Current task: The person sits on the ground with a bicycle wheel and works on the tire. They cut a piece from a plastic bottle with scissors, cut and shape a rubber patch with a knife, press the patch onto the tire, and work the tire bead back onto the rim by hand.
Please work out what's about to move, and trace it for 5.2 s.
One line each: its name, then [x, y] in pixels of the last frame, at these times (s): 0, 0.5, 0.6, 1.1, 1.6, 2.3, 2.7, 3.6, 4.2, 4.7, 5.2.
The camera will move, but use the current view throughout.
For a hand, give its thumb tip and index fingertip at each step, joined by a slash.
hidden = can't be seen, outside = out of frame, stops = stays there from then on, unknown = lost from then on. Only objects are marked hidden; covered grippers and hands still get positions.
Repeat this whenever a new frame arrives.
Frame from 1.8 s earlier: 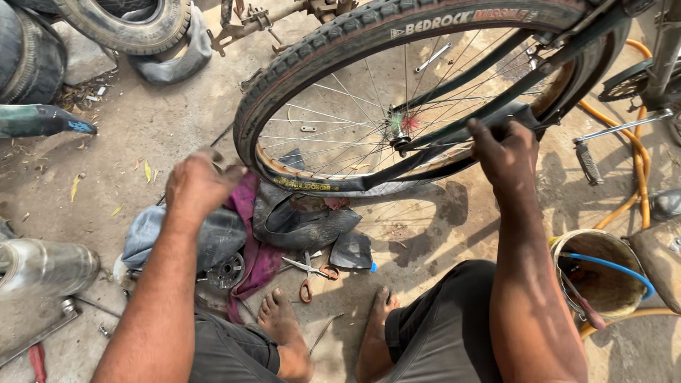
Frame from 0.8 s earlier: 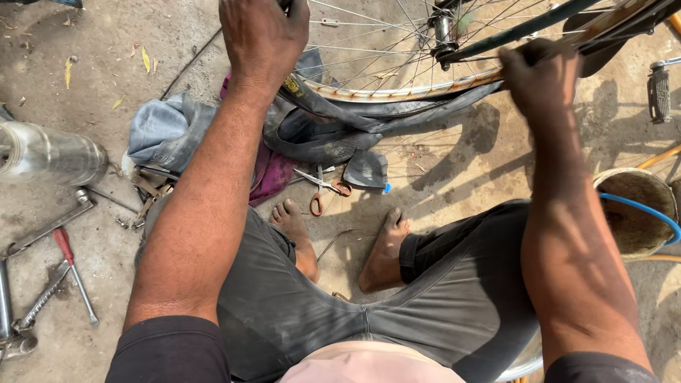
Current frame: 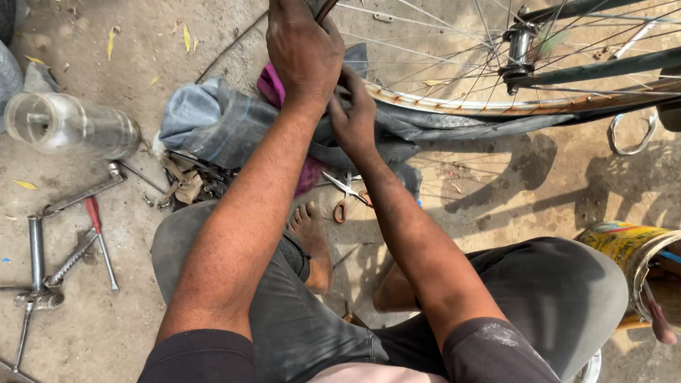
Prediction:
bicycle wheel with black tire: [516, 48] [498, 83] [497, 86] [493, 86] [513, 63] [513, 63] [519, 52] [514, 57] [521, 52] [520, 57] [520, 61]
dark rubber patch: [406, 181] [393, 182] [388, 182] [374, 190] [362, 136] [369, 116] [412, 128] [354, 98] [352, 94] [345, 97] [344, 105]
left hand: [322, 3]/outside [324, 63]/[303, 59] [330, 86]/[308, 71] [344, 108]/[329, 91] [359, 138]/[337, 112] [354, 103]/[346, 89] [338, 110]/[341, 102] [331, 135]/[323, 130] [356, 100]/[345, 74] [348, 75]/[344, 72] [351, 78]/[343, 77]
right hand: [317, 86]/[328, 60] [398, 170]/[427, 152] [390, 178]/[423, 153] [380, 185]/[402, 171] [363, 143]/[365, 124] [364, 120]/[372, 122] [425, 116]/[435, 114] [364, 102]/[362, 94] [356, 98]/[349, 81] [354, 101]/[349, 84] [356, 107]/[356, 93]

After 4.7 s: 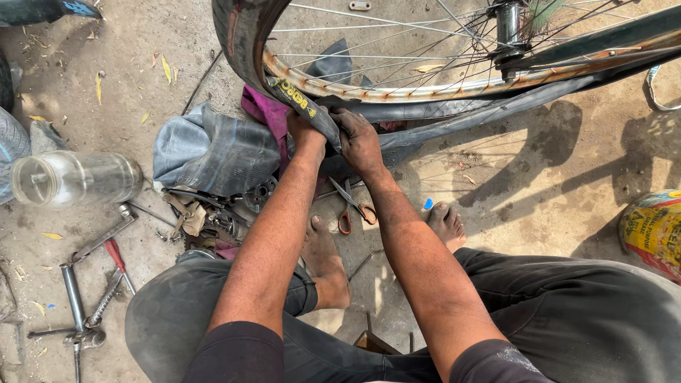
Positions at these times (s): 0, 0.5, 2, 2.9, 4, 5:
bicycle wheel with black tire: [509, 37] [510, 42] [516, 62] [506, 61] [424, 213] [424, 213]
dark rubber patch: [330, 105] [331, 113] [330, 115] hidden hidden [250, 303]
orange-handled scissors: [350, 203] [350, 203] [350, 203] [350, 203] hidden [160, 168]
left hand: [322, 87]/[317, 85] [326, 90]/[317, 89] [345, 102]/[340, 115] [335, 120]/[328, 123] [206, 127]/[192, 126] [85, 244]/[101, 223]
right hand: [331, 116]/[321, 99] [334, 123]/[330, 108] [334, 121]/[323, 99] [335, 140]/[332, 111] [315, 234]/[327, 239] [168, 324]/[136, 300]

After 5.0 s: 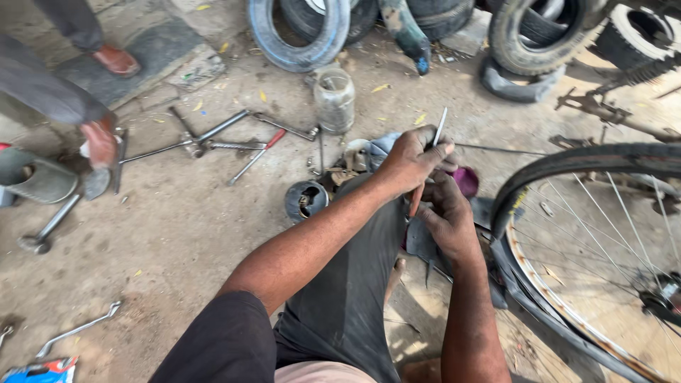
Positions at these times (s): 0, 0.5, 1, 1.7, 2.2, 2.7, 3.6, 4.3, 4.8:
orange-handled scissors: [430, 154] [477, 175] [482, 180] [440, 199] [424, 206] [428, 211] [425, 211] [424, 216] [422, 210]
clear plastic bottle with red label: hidden hidden hidden [371, 100] [433, 143] [432, 146] [431, 154] [437, 164] [434, 165]
left hand: [448, 145]/[447, 146] [115, 18]/[139, 25] outside [369, 140]/[384, 126] [402, 166]/[408, 150] [406, 168]/[406, 159] [404, 172]/[394, 156] [406, 180]/[400, 177] [408, 183]/[401, 174]
right hand: [415, 203]/[422, 180] [458, 194]/[463, 180] [463, 194]/[470, 180] [428, 225]/[433, 201] [409, 232]/[414, 204] [409, 228]/[419, 206] [407, 230]/[418, 209] [404, 228]/[423, 210] [402, 224]/[422, 203]

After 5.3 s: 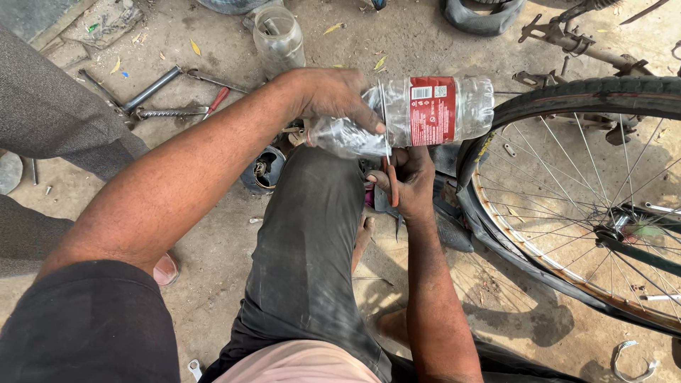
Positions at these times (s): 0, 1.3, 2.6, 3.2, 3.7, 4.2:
orange-handled scissors: [387, 154] [397, 150] [385, 147] [368, 141] [376, 143] [390, 136]
clear plastic bottle with red label: [404, 113] [412, 121] [400, 125] [354, 211] stops
left hand: [376, 132]/[367, 121] [392, 122]/[393, 122] [377, 118]/[375, 122] [362, 124]/[362, 130] [365, 129]/[363, 137] [366, 117]/[344, 88]
right hand: [366, 175]/[390, 133] [378, 174]/[399, 138] [369, 167]/[372, 161] [358, 166]/[360, 155] [366, 169]/[367, 156] [364, 158]/[373, 138]

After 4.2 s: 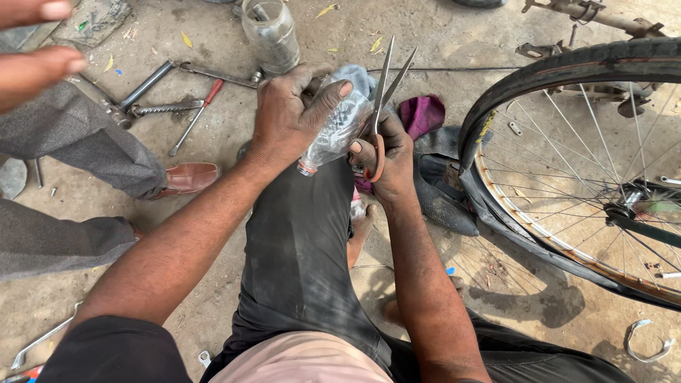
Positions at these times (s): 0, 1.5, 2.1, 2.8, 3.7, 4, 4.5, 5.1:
bicycle wheel with black tire: [621, 194] [621, 194] [621, 194] [621, 194] [621, 194] [621, 194] [667, 212] [655, 204]
dark rubber patch: hidden [385, 183] [385, 183] [398, 174] [413, 122] [435, 161] [426, 186] [465, 168]
orange-handled scissors: [379, 117] [389, 212] [381, 206] [385, 209] stops
left hand: [352, 98]/[329, 69] [292, 110]/[280, 87] [452, 159]/[451, 137] [435, 145]/[428, 125] [415, 116]/[420, 104] [424, 168]/[444, 147] [482, 162]/[501, 146] [497, 154]/[508, 150]
right hand: [354, 142]/[363, 121] [386, 211]/[392, 209] [399, 202]/[406, 203] [411, 160]/[417, 166] [430, 141]/[434, 135] [456, 152]/[452, 150] [432, 175]/[428, 174] [487, 167]/[502, 154]

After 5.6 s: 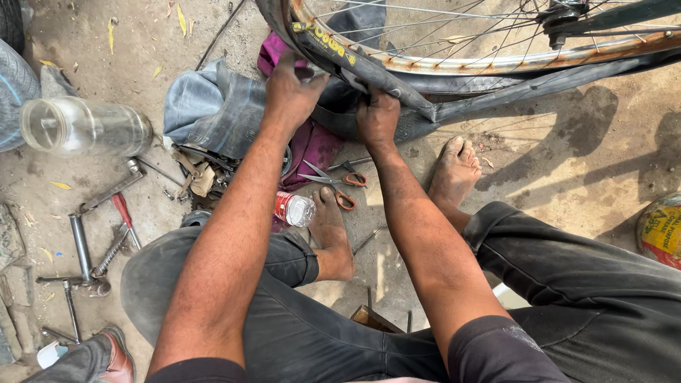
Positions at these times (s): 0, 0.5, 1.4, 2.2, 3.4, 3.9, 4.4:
bicycle wheel with black tire: [537, 21] [544, 15] outside stops
dark rubber patch: [338, 90] [342, 90] [298, 116] [287, 97] [283, 93] [265, 81] [222, 56]
left hand: [333, 68]/[310, 49] [370, 95]/[353, 74] [286, 78]/[282, 94] [275, 100]/[275, 90] [255, 81]/[263, 69] [230, 51]/[256, 64] [195, 51]/[213, 31]
right hand: [366, 80]/[363, 62] [350, 89]/[357, 80] [311, 83]/[310, 89] [323, 73]/[326, 76] [312, 83]/[320, 82] [333, 190]/[342, 168] [329, 197]/[331, 186]

